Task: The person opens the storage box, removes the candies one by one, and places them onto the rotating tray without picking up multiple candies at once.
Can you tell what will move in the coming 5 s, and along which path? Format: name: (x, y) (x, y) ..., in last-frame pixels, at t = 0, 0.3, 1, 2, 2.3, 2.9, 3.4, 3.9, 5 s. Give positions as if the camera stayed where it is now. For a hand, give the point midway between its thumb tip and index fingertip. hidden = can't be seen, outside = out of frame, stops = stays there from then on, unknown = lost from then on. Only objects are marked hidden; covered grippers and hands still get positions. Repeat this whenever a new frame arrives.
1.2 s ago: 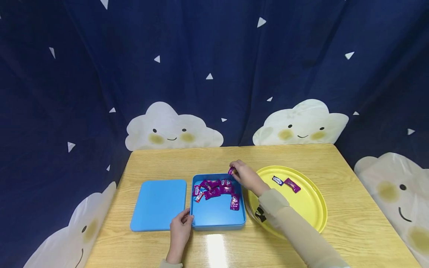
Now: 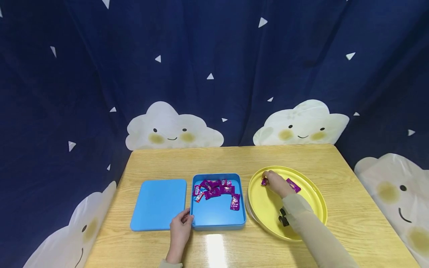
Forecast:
right hand: (265, 181) (265, 182) (265, 183) (239, 173) (229, 180) (228, 197) (230, 202) (230, 202) (231, 197)

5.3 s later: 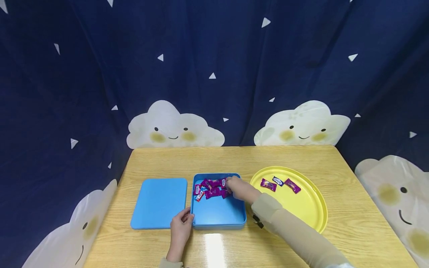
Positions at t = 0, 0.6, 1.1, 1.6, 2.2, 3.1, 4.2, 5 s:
purple wrapped candy: hidden (241, 185) (260, 180) (286, 190) (287, 196) hidden (287, 194) (287, 194)
right hand: (234, 191) (243, 183) (261, 179) (288, 189) (289, 193) unknown

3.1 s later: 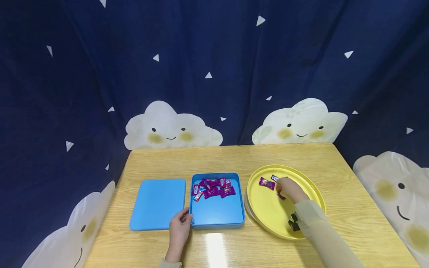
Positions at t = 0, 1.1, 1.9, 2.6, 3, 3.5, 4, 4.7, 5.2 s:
purple wrapped candy: (227, 191) (227, 191) (227, 191) hidden hidden hidden hidden (231, 180) (252, 179)

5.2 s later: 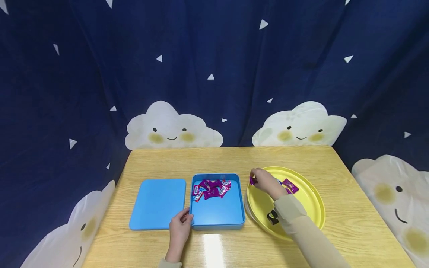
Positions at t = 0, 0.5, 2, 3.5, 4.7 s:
purple wrapped candy: (253, 180) (257, 188) (259, 194) stops
right hand: (255, 181) (260, 188) (259, 187) (221, 192) (223, 196)

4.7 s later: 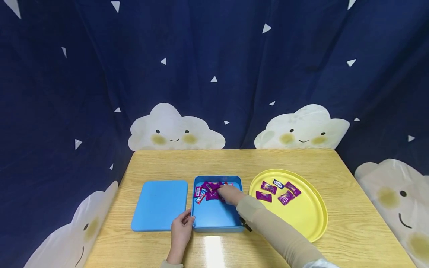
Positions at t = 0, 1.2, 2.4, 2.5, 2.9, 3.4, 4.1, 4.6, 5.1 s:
small pink and white candy: hidden (245, 180) (303, 200) (303, 201) (303, 202) (303, 202) (305, 203) stops
right hand: (225, 198) (248, 182) (306, 201) (307, 203) (308, 203) (307, 202) (287, 176) (259, 170) (235, 172)

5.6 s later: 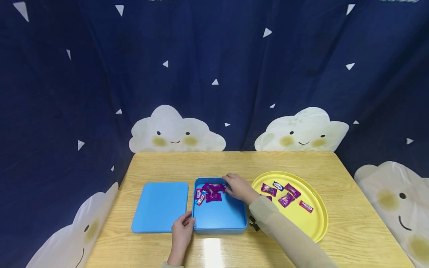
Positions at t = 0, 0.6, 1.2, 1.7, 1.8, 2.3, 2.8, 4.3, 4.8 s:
small pink and white candy: hidden hidden hidden hidden hidden hidden (238, 180) (295, 206) hidden
right hand: (225, 183) (226, 188) (226, 190) (226, 190) (226, 190) (225, 187) (241, 181) (300, 207) unknown

